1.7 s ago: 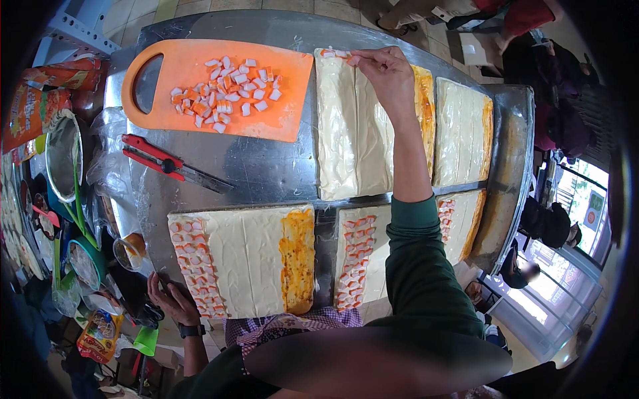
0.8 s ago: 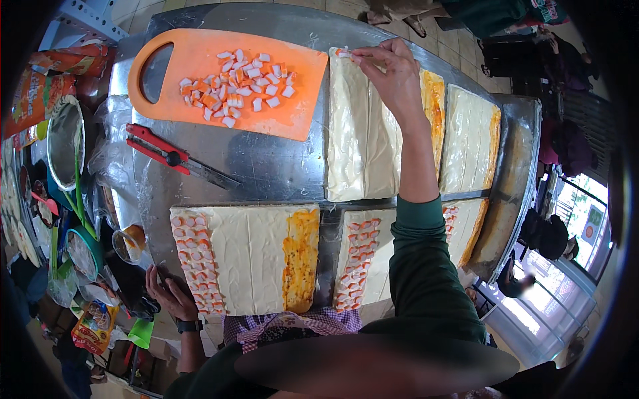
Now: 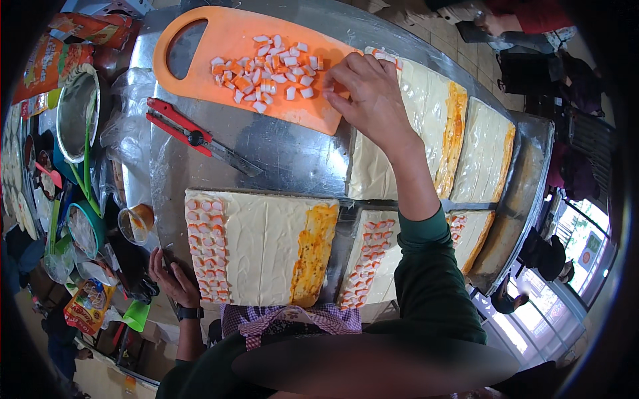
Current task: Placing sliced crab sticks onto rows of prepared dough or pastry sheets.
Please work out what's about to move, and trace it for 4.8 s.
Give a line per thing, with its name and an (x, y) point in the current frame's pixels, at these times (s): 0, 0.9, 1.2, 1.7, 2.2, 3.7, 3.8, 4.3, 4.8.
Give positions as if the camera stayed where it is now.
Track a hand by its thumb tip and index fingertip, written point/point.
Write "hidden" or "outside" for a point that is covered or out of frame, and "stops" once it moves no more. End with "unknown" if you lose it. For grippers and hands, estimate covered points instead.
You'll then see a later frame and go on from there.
orange-white crab stick slice: hidden (331, 75) (334, 80) (392, 73) hidden (389, 73) stops
orange-white crab stick slice: (307, 93) (307, 93) (307, 93) (307, 93) (307, 93) (397, 78) (397, 79) (391, 74) hidden
right hand: (332, 94)/(330, 85) (346, 80)/(348, 68) (337, 84)/(342, 74) (392, 76)/(399, 73) (322, 97)/(327, 88) (396, 81)/(399, 74) (397, 80)/(400, 72) (391, 76)/(393, 66) (335, 76)/(330, 66)

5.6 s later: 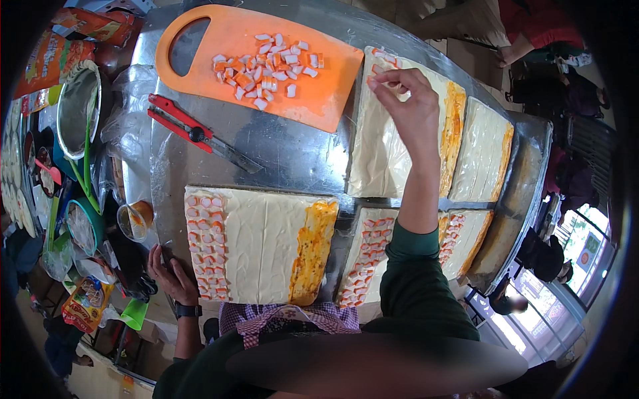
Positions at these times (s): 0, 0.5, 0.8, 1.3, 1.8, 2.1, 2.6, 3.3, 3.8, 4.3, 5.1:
orange-white crab stick slice: (292, 90) (292, 90) (286, 89) (360, 87) (373, 79) (378, 81) (388, 85) (388, 85) hidden hidden hidden
orange-white crab stick slice: (310, 72) (310, 72) (310, 72) (310, 72) (310, 72) (311, 71) (395, 83) (400, 89) (403, 87) (403, 87) hidden
orange-white crab stick slice: (303, 45) (303, 45) (303, 45) (303, 45) (303, 45) (303, 45) (303, 45) (303, 45) (303, 46) (313, 51) (374, 84)
right hand: (369, 84)/(376, 81) (364, 84)/(370, 76) (298, 104)/(293, 94) (360, 93)/(365, 86) (370, 84)/(370, 76) (318, 80)/(315, 70) (393, 91)/(396, 83) (401, 92)/(403, 85) (321, 61)/(317, 49) (318, 56)/(325, 49) (372, 90)/(374, 81)

